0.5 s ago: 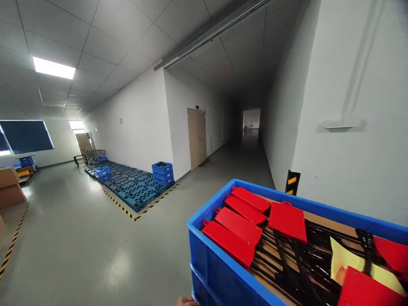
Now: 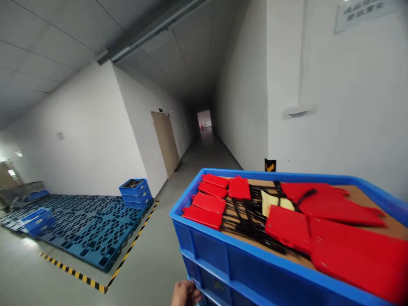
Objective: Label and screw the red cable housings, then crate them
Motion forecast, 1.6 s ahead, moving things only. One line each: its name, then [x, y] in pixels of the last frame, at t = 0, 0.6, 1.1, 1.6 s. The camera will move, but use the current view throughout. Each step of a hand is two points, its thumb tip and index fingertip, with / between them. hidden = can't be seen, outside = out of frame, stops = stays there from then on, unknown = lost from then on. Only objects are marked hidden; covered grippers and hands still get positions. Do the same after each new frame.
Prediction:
stack of blue crates of red cable housings on a cart: [274, 247] [200, 163] [193, 151] [192, 144]
left hand: [190, 271]/[192, 280] [185, 167]/[176, 158] [186, 150]/[183, 148] [186, 143]/[184, 142]

